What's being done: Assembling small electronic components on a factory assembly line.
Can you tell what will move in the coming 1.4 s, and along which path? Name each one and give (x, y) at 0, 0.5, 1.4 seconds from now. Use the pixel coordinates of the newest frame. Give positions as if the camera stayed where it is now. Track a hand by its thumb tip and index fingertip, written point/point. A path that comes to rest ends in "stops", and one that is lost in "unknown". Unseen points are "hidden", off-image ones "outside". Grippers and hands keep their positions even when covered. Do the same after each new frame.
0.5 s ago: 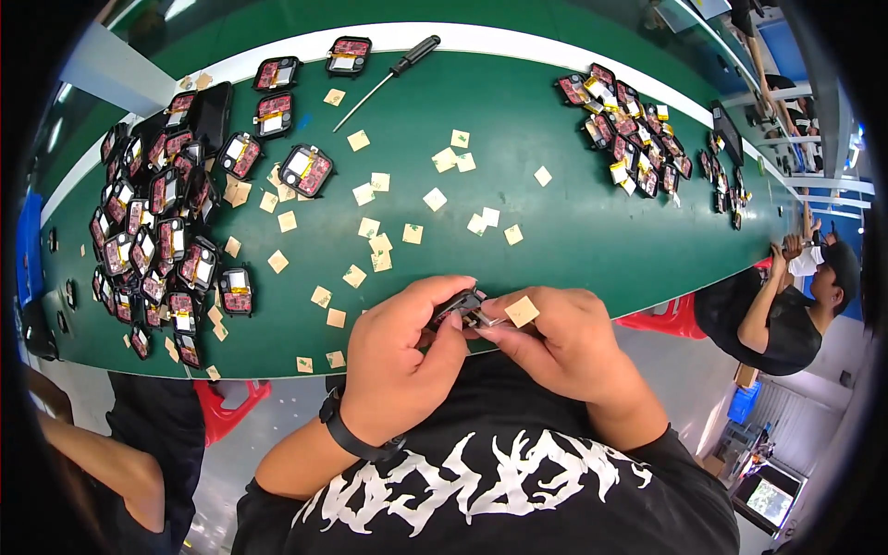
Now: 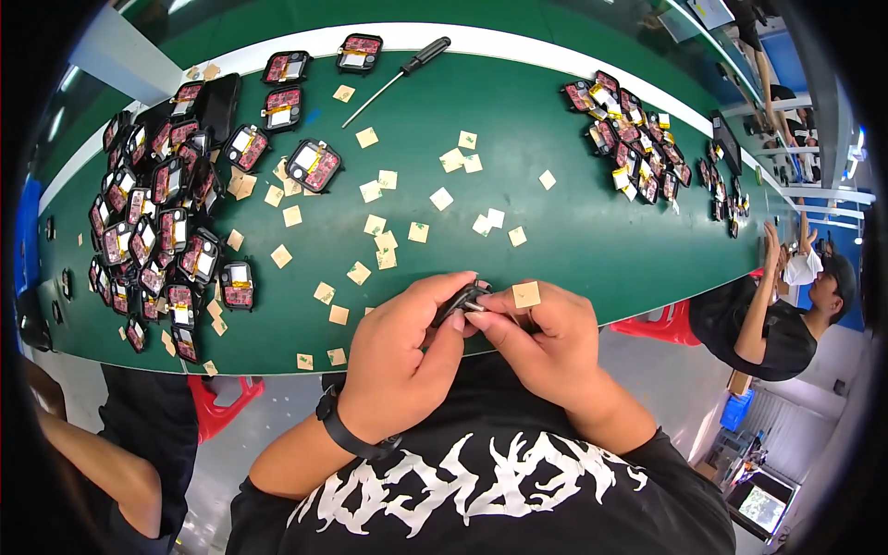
beige square adhesive backing: (526, 294) (546, 257) (665, 203)
right hand: (473, 317)/(507, 325) (475, 300)/(487, 293) (626, 221)/(624, 217)

